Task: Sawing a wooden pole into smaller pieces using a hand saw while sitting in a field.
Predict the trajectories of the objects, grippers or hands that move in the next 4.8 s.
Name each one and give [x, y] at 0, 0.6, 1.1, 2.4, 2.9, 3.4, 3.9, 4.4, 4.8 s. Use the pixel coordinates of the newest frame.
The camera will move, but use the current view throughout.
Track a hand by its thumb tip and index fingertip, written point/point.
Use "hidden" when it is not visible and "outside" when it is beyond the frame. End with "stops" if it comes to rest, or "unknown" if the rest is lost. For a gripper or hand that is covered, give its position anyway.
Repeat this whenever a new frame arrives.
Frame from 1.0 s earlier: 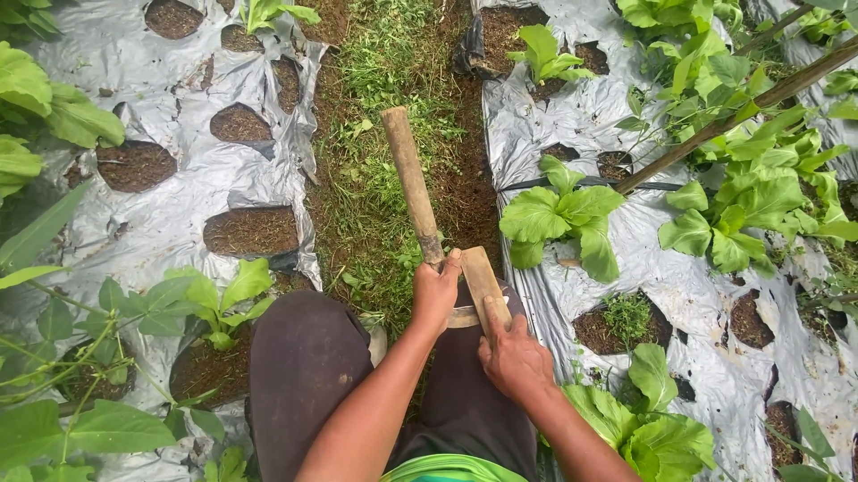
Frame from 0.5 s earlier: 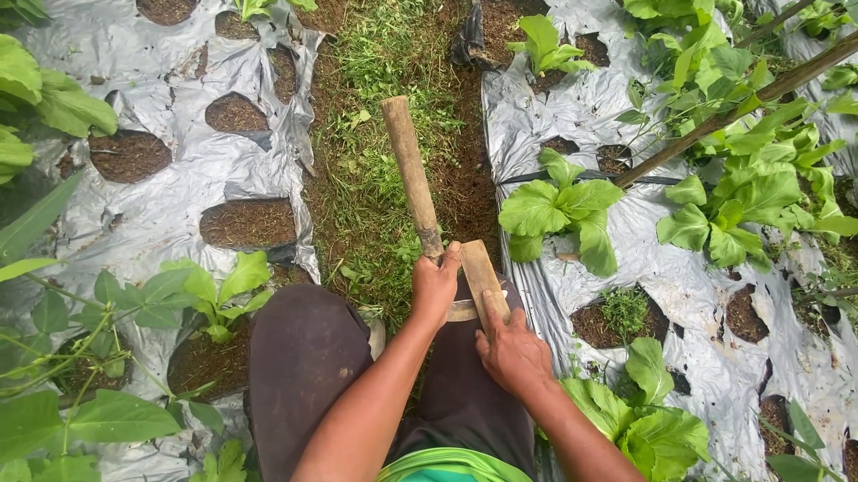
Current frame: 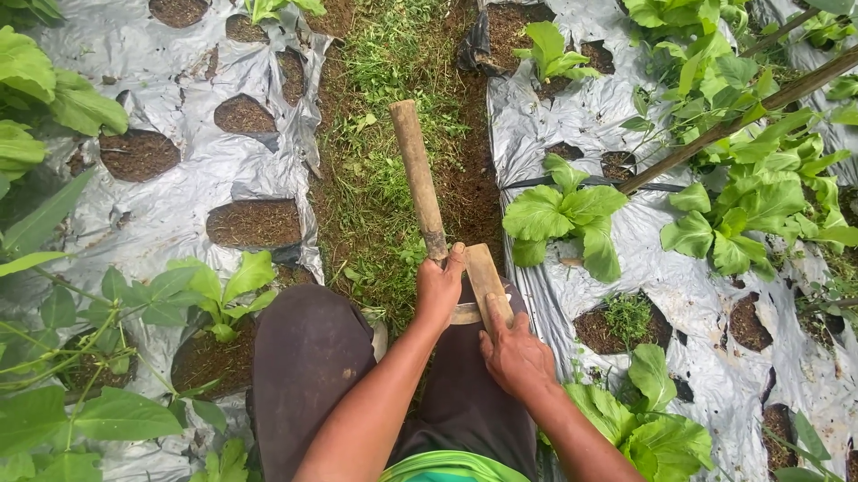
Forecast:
left hand: [459, 250]/[458, 280] [455, 247]/[461, 273] [426, 246]/[462, 271] [432, 243]/[464, 265] [430, 246]/[465, 264] [431, 246]/[464, 263] [427, 244]/[461, 261] [428, 240]/[461, 258] [430, 236]/[462, 257]

